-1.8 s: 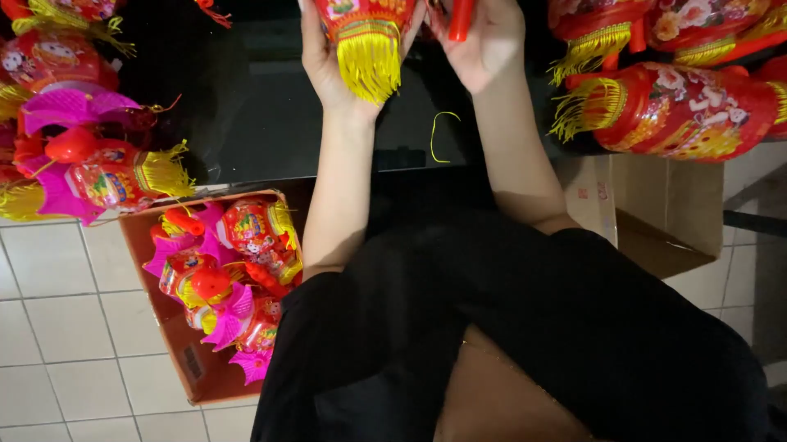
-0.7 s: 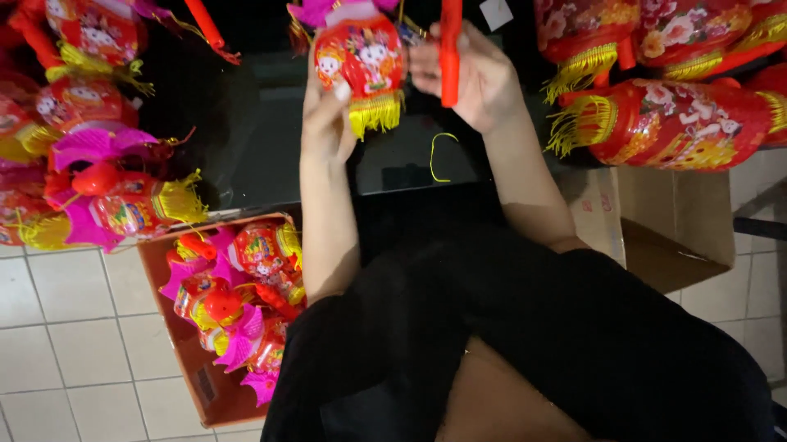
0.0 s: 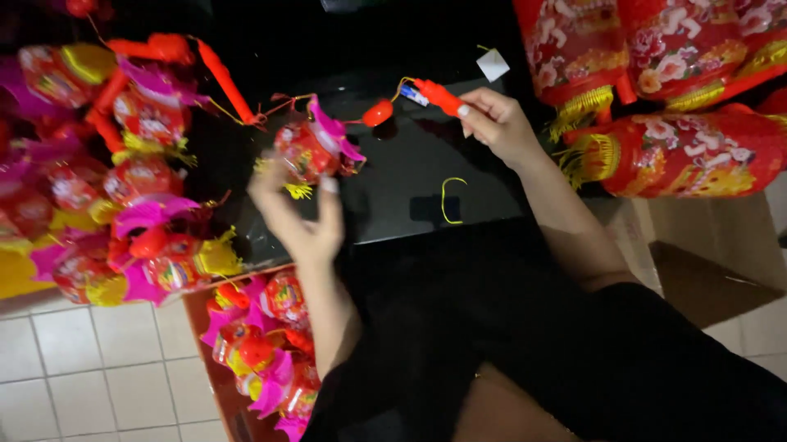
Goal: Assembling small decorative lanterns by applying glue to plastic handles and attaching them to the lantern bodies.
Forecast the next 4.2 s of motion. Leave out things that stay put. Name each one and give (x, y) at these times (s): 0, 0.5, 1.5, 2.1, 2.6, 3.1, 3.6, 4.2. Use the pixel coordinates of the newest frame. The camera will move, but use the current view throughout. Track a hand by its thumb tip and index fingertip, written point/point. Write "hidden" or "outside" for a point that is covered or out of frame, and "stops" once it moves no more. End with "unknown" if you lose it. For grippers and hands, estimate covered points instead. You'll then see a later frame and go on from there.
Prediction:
small red lantern with pink roof and yellow tassel: (310, 147) (302, 130) stops
red plastic lantern handle: (440, 97) (453, 102) (446, 93) (447, 88) (448, 90) (443, 91) (442, 95) (424, 87)
left hand: (330, 181)/(281, 160) (433, 90)/(441, 70) (414, 80)/(417, 70) (415, 83)/(416, 71) (414, 87)/(415, 73) (413, 85)/(414, 72) (412, 85)/(413, 72) (404, 84)/(404, 62)
right hand: (460, 110)/(453, 102) (455, 110)/(458, 97) (465, 107)/(473, 91) (475, 96)/(477, 76) (479, 98)/(492, 66) (478, 96)/(474, 86) (465, 108)/(463, 104) (429, 103)/(433, 87)

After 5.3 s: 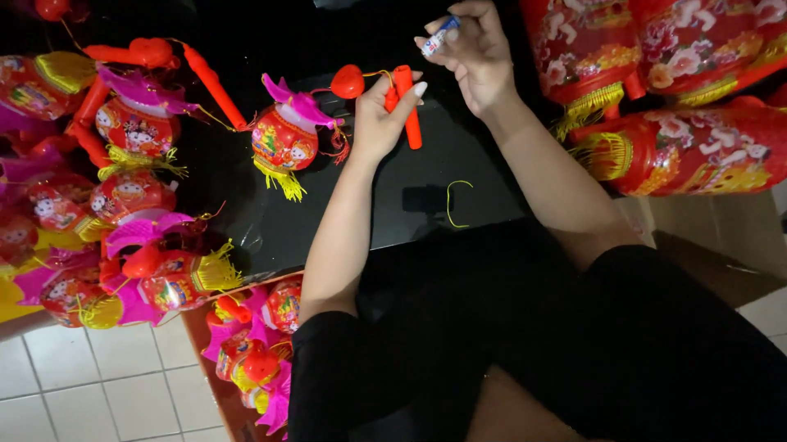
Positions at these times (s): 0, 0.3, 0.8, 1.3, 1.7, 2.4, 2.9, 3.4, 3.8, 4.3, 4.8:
red plastic lantern handle: (408, 107) (407, 103) (408, 106) (415, 98) (430, 112) (411, 93) (397, 85) stops
blue and white battery: (440, 37) (429, 54) (442, 52) (450, 70) (459, 84) (426, 65) hidden hidden hidden hidden hidden
left hand: (419, 89)/(419, 77) (424, 89)/(415, 82) (429, 95)/(420, 73) (436, 108)/(424, 75) (447, 123)/(440, 94) (426, 95)/(408, 87) (415, 84)/(395, 56) (413, 81)/(398, 64) stops
right hand: (443, 42)/(453, 16) (434, 51)/(439, 32) (441, 45)/(450, 25) (427, 75)/(426, 72) (455, 86)/(446, 82) (423, 63)/(412, 51) unknown

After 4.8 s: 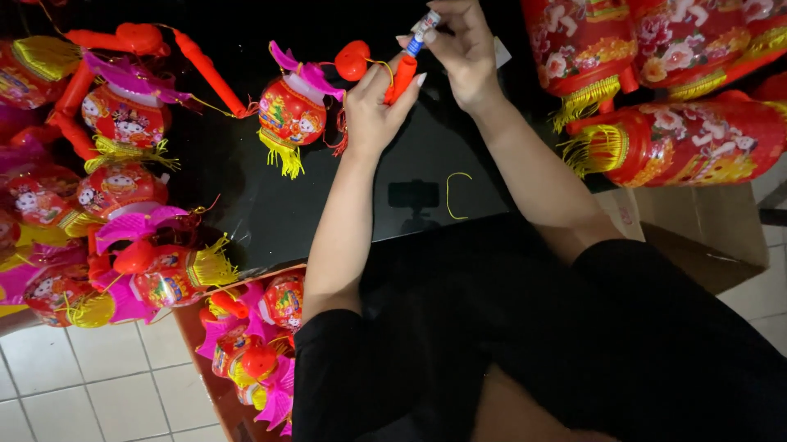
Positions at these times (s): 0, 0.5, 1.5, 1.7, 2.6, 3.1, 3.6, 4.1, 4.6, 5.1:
red plastic lantern handle: (402, 79) (403, 83) (380, 67) (390, 47) (403, 81) (409, 77) stops
blue and white battery: (423, 33) (426, 38) (356, 43) (369, 27) hidden hidden hidden hidden hidden hidden
left hand: (419, 79)/(404, 58) (422, 81)/(400, 85) (370, 56)/(375, 33) (362, 62)/(368, 34) (372, 63)/(372, 57) (388, 65)/(384, 44) (392, 68)/(382, 49) (394, 67)/(379, 56) (395, 75)/(390, 46) (393, 74)/(389, 44)
right hand: (425, 36)/(431, 13) (428, 37)/(434, 18) (386, 90)/(377, 47) (400, 64)/(389, 40) (414, 97)/(410, 73) (416, 92)/(412, 71) (412, 96)/(417, 74) (412, 96)/(410, 77) (416, 91)/(413, 71) (414, 94)/(413, 71)

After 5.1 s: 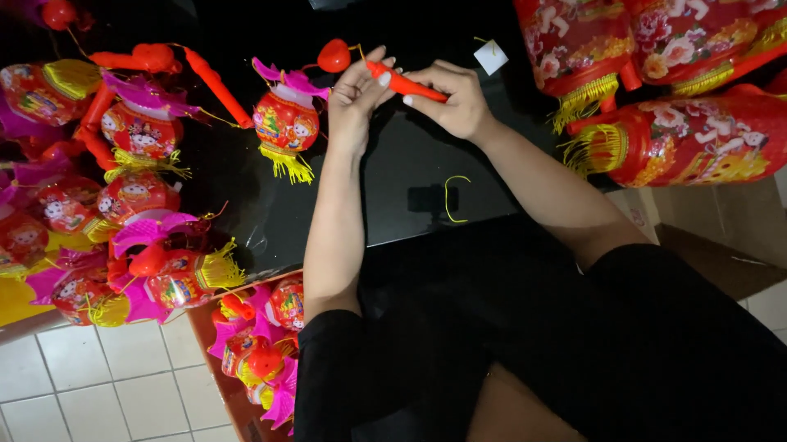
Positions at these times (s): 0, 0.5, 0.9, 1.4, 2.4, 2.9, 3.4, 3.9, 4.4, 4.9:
red plastic lantern handle: (406, 85) (402, 83) (401, 85) (406, 82) (405, 91) (414, 97) (422, 102) (428, 103) (422, 98) (421, 102)
left hand: (385, 80)/(381, 51) (387, 75)/(375, 62) (387, 80)/(377, 54) (394, 85)/(386, 55) (396, 83)/(388, 62) (405, 93)/(394, 70) (407, 106)/(405, 82) (410, 106)/(407, 80) (406, 92)/(401, 66) (406, 96)/(400, 66)
right hand: (407, 98)/(405, 76) (405, 97)/(404, 72) (407, 96)/(402, 82) (409, 96)/(407, 80) (410, 91)/(411, 88) (417, 90)/(406, 92) (421, 102)/(408, 108) (425, 101)/(419, 104) (418, 98)/(417, 100) (416, 107)/(418, 104)

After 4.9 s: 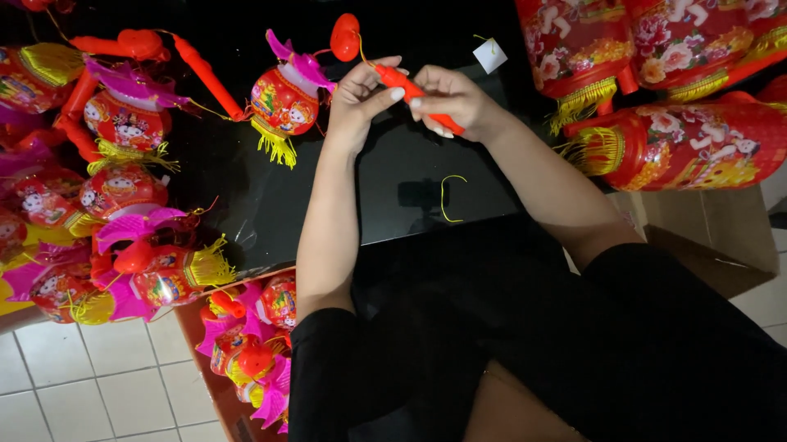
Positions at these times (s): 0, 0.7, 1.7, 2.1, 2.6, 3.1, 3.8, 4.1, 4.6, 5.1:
small red lantern with pink roof and yellow tassel: (285, 99) (285, 99) (285, 99) (285, 99) (285, 99) (379, 86) (405, 107) (399, 102) (399, 101) (370, 86)
red plastic lantern handle: (418, 99) (419, 103) (424, 101) (430, 83) (448, 58) (456, 48) (453, 52) (452, 55) (454, 56) (447, 85)
left hand: (403, 92)/(398, 62) (400, 92)/(398, 57) (404, 97)/(403, 47) (401, 85)/(408, 56) (343, 98)/(325, 59) (376, 109)/(347, 68) (379, 109)/(396, 79) (375, 104)/(388, 72) (385, 111)/(388, 72) (411, 118)/(362, 48)
right hand: (413, 104)/(415, 101) (419, 85)/(402, 117) (428, 85)/(403, 119) (436, 65)/(418, 98) (453, 45)/(433, 74) (464, 38)/(442, 60) (464, 39)/(439, 55) (465, 38)/(434, 39) (459, 48)/(433, 49) (426, 93)/(418, 69)

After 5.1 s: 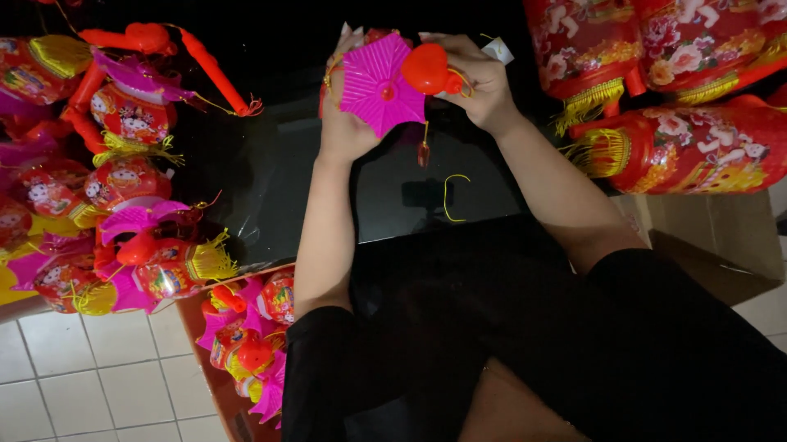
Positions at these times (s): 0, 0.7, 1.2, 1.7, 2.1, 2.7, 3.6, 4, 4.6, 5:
small red lantern with pink roof and yellow tassel: (375, 80) (386, 65) (389, 89) (402, 89) (393, 70) (332, 91) (325, 32) stops
red plastic lantern handle: (453, 81) (441, 59) (442, 84) (458, 70) (451, 64) (447, 66) (436, 71) (429, 61) (441, 62) (444, 51)
left hand: (416, 113)/(368, 41) (397, 125)/(368, 71) (388, 131)/(358, 88) (369, 75)/(400, 83) (354, 66)/(397, 62) (330, 74)/(297, 67) (399, 56)/(401, 41) (393, 52)/(396, 46) (402, 58)/(401, 46) (406, 60)/(403, 43)
right hand: (431, 89)/(424, 64) (425, 116)/(435, 84) (426, 129)/(441, 116) (468, 42)/(444, 49) (462, 35)/(429, 45) (443, 52)/(424, 54) (453, 71)/(449, 86) (445, 67)/(448, 47) (440, 72)/(456, 59) (466, 42)/(467, 40)

